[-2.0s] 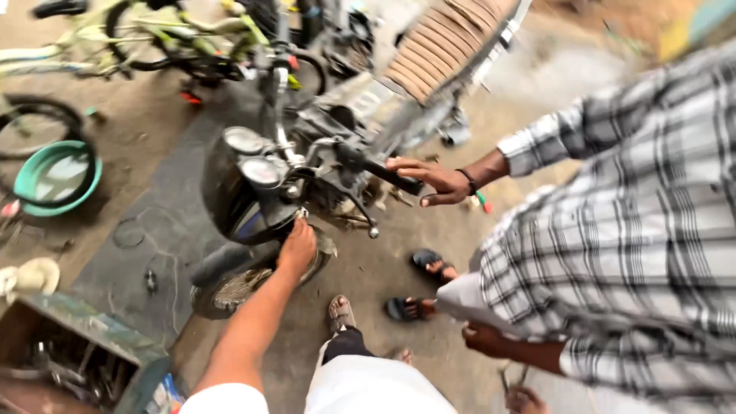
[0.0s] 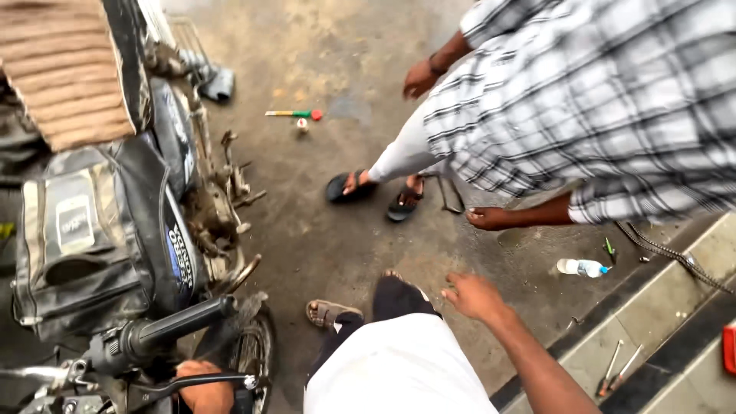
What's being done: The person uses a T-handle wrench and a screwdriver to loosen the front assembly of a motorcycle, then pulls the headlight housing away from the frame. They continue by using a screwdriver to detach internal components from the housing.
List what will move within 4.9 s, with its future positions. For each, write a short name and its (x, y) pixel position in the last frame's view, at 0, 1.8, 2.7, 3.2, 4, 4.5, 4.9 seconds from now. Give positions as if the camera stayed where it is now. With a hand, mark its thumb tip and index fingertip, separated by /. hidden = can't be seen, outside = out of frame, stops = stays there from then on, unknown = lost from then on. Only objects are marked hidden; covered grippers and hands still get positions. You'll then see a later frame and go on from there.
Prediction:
green-handled screwdriver with yellow shaft: (289, 114) (286, 112) (312, 260) (283, 288) (308, 290) (296, 288) (303, 306)
right hand: (440, 295)/(446, 283) (296, 123)/(306, 122) (328, 252)/(332, 263) (300, 273)/(296, 300) (313, 285)/(314, 277) (310, 294)/(308, 278) (332, 303)/(325, 286)

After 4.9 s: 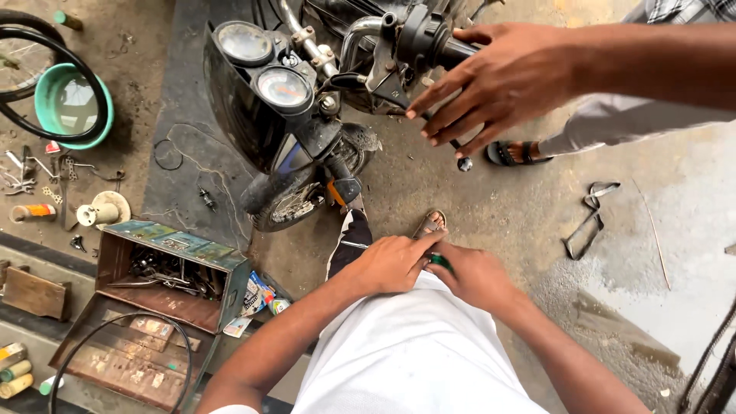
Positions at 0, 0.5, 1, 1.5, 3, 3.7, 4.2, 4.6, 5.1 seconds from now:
green-handled screwdriver with yellow shaft: (423, 256) (408, 258) (391, 214) (373, 201) (374, 197) (379, 197) (376, 191) stops
left hand: (421, 261)/(437, 233) (396, 226)/(378, 241) (378, 192)/(362, 182) (358, 174)/(371, 180) (363, 158)/(350, 146) (383, 166)/(354, 141) (389, 162)/(358, 145) (399, 159)/(359, 139) (399, 175)/(361, 143)
right hand: (431, 269)/(435, 255) (436, 264)/(419, 268) (402, 233)/(402, 219) (384, 209)/(373, 206) (389, 197)/(381, 209) (381, 206)/(389, 200) (384, 201)/(378, 211) (393, 197)/(389, 198) (391, 197)/(379, 202)

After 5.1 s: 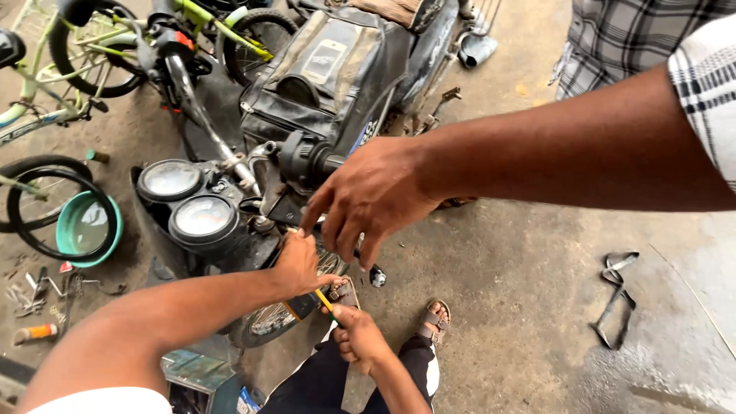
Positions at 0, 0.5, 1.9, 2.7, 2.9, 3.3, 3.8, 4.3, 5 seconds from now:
green-handled screwdriver with yellow shaft: (324, 301) (329, 301) (329, 296) (446, 326) (442, 316) (391, 324) (349, 349) (335, 354) (194, 291)
black motorcycle headlight housing: (173, 251) (173, 251) (173, 251) (173, 251) (173, 251) (173, 251) (173, 251) (173, 251) (145, 256)
left hand: (338, 285)/(298, 257) (338, 289)/(294, 267) (336, 275)/(312, 263) (327, 267)/(332, 259) (327, 294)/(331, 282) (348, 347)/(347, 346) (298, 363)/(310, 359) (213, 360)/(220, 353) (133, 205)/(160, 209)
right hand: (337, 308)/(326, 315) (344, 302)/(347, 292) (334, 328)/(341, 303) (443, 351)/(451, 344) (441, 343)/(447, 336) (400, 359)/(407, 346) (364, 389)/(370, 370) (332, 389)/(327, 375) (172, 301)/(186, 285)

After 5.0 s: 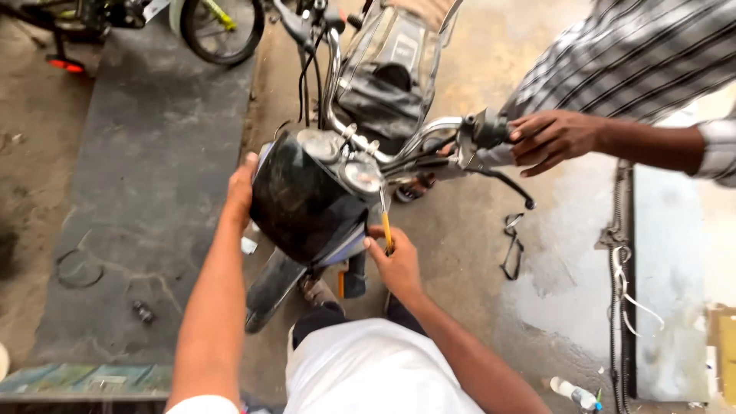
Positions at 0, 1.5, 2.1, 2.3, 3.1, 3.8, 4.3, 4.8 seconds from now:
green-handled screwdriver with yellow shaft: (388, 233) (328, 265) (319, 258) (344, 257) (380, 252) (357, 210) (371, 221) (371, 230)
black motorcycle headlight housing: (306, 207) (276, 225) (274, 207) (263, 211) (278, 243) (281, 243) (291, 252) (301, 238)
left hand: (239, 158)/(251, 166) (221, 210)/(198, 205) (229, 238)/(198, 210) (213, 229)/(183, 201) (238, 268)/(196, 226) (254, 266)/(243, 256) (252, 301)/(252, 272) (257, 271)/(263, 245)
right hand: (365, 245)/(370, 231) (323, 278)/(325, 273) (314, 277)/(314, 272) (334, 274)/(332, 276) (361, 252)/(360, 248) (348, 214)/(352, 213) (365, 216)/(364, 213) (362, 222)/(369, 219)

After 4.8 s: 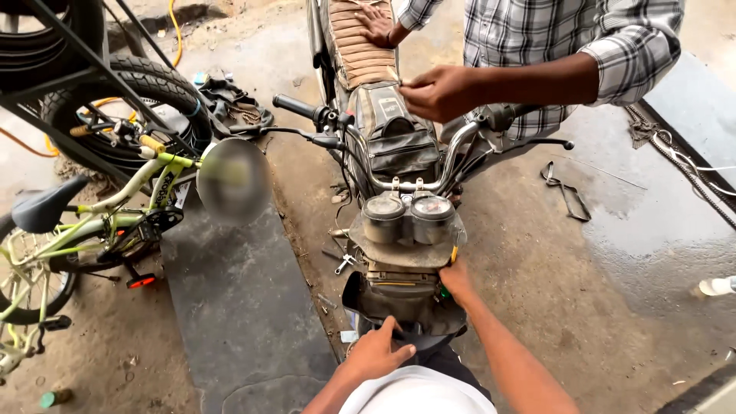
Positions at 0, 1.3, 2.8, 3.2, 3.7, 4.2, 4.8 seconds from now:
green-handled screwdriver with yellow shaft: (451, 265) (449, 279) (447, 274) (442, 284) (433, 284) (443, 278) (458, 274)
left hand: (412, 351)/(396, 329) (406, 287)/(394, 257) (409, 275)/(391, 248) (418, 276)/(397, 249) (422, 275)/(399, 259) (427, 277)/(403, 253) (404, 266)/(408, 260)
right hand: (440, 263)/(442, 257) (444, 274)/(435, 270) (443, 270)/(434, 264) (429, 271)/(427, 272) (421, 274)/(417, 275) (426, 265)/(423, 266) (444, 264)/(442, 264)

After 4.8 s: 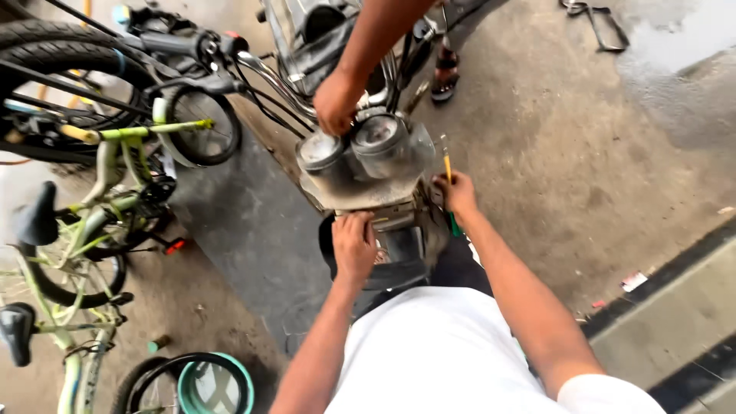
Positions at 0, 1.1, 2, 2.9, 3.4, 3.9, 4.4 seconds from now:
green-handled screwdriver with yellow shaft: (451, 187) (403, 212) (385, 228) (410, 218) (406, 221) stops
black motorcycle headlight housing: (385, 251) (357, 243) (359, 249) (371, 245) (373, 246) (375, 243) (379, 246)
left hand: (371, 225)/(371, 219) (367, 231)/(373, 225) (357, 227)/(351, 219) (374, 241)/(367, 226) (374, 230)/(360, 208) (372, 208)/(365, 209) (370, 209)/(362, 209)
right hand: (432, 182)/(431, 182) (390, 194)/(395, 203) (372, 203)/(377, 213) (400, 202)/(407, 209) (395, 200)/(397, 204) (393, 199)/(396, 205) (389, 205)/(395, 211)

